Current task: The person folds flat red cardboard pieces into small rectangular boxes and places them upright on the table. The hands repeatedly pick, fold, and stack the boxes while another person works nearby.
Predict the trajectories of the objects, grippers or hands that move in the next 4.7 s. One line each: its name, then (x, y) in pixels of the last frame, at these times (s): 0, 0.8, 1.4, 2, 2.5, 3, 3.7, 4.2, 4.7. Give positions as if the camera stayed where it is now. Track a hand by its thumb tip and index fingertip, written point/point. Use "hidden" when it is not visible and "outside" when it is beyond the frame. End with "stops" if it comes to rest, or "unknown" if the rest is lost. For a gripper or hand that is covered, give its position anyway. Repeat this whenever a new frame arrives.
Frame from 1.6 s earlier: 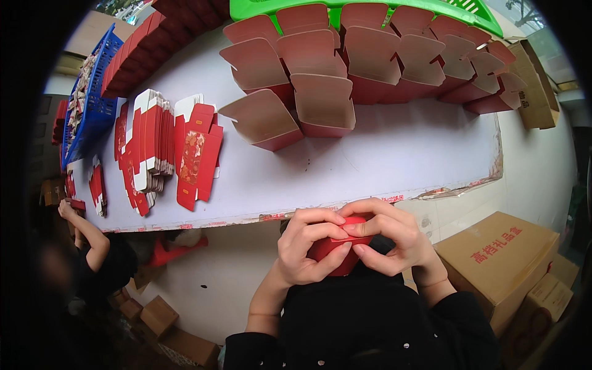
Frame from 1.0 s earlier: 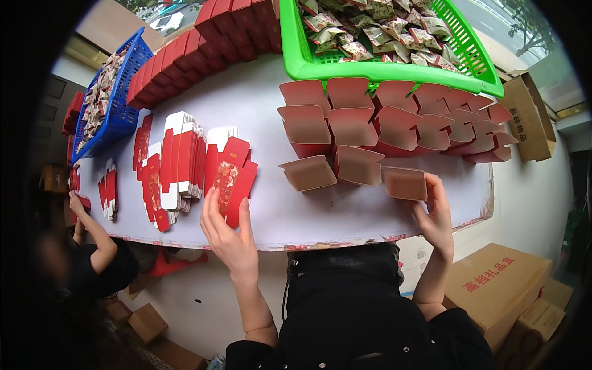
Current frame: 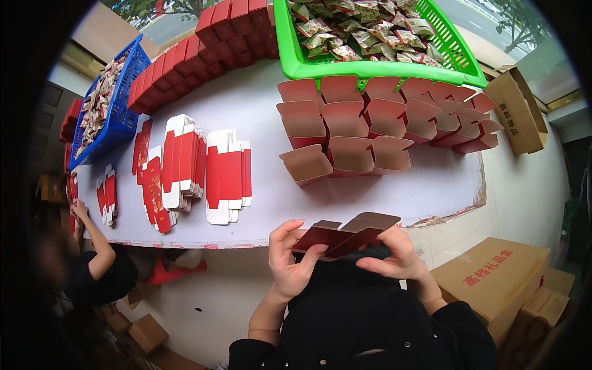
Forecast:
red cardboard gift box: (344, 239) (367, 246) (350, 235) (355, 233) (358, 228) (356, 227) (355, 236) (355, 242) (354, 252)
left hand: (323, 248)/(297, 222) (357, 269)/(350, 247) (357, 241)/(323, 206) (349, 236)/(338, 216) (353, 236)/(345, 209) (364, 245)/(352, 204) (363, 250)/(354, 213) (360, 242)/(358, 217) (358, 244)/(362, 218)
right hand: (358, 255)/(358, 232) (354, 260)/(366, 226) (352, 259)/(362, 226) (367, 231)/(365, 214) (365, 237)/(370, 215) (366, 225)/(362, 207) (368, 230)/(363, 220) (364, 235)/(364, 226) (371, 230)/(366, 227)

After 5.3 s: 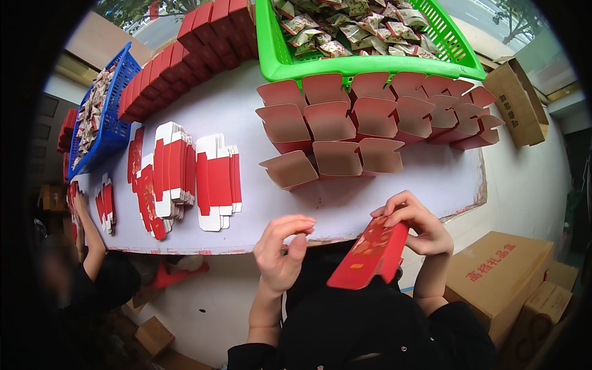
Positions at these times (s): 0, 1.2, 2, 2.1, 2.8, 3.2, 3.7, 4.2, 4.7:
red cardboard gift box: (375, 252) (421, 149) stops
red cardboard gift box: (215, 181) (333, 239) (338, 236) (338, 236) (348, 237) (345, 242) (349, 245) (343, 249) (345, 254)
left hand: (307, 237)/(299, 216) (301, 252)/(282, 241) (347, 241)/(307, 216) (346, 240)/(306, 218) (348, 244)/(325, 227) (354, 258)/(337, 225) (358, 249)/(345, 231) (350, 253)/(321, 222) (353, 259)/(339, 225)
right hand: (394, 238)/(387, 219) (375, 252)/(385, 224) (357, 258)/(364, 236) (356, 256)/(362, 234) (355, 252)/(393, 207) (358, 244)/(353, 216) (371, 233)/(369, 219) (354, 245)/(349, 225) (360, 242)/(355, 233)

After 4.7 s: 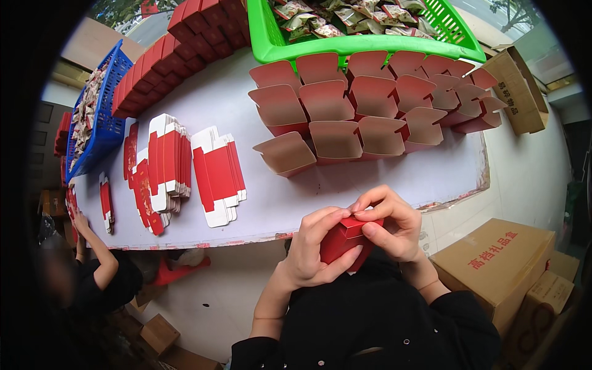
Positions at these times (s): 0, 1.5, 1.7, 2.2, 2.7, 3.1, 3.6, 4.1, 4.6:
red cardboard gift box: (347, 240) (425, 198) (463, 145) (453, 129) stops
red cardboard gift box: (215, 175) (215, 175) (212, 174) (197, 184) (264, 225) (328, 224) (329, 242) (333, 219) (339, 229)
left hand: (356, 246)/(340, 211) (249, 200)/(238, 193) (222, 187)/(195, 187) (216, 193)/(176, 194) (311, 250)/(251, 198) (336, 237)/(290, 201) (331, 229)/(304, 215) (351, 231)/(322, 202) (353, 239)/(333, 219)
right hand: (362, 228)/(356, 219) (422, 199)/(432, 173) (448, 166)/(458, 146) (429, 153)/(437, 136) (438, 180)/(442, 170) (342, 248)/(356, 227) (331, 264)/(334, 245) (342, 235)/(343, 201) (363, 227)/(357, 173)

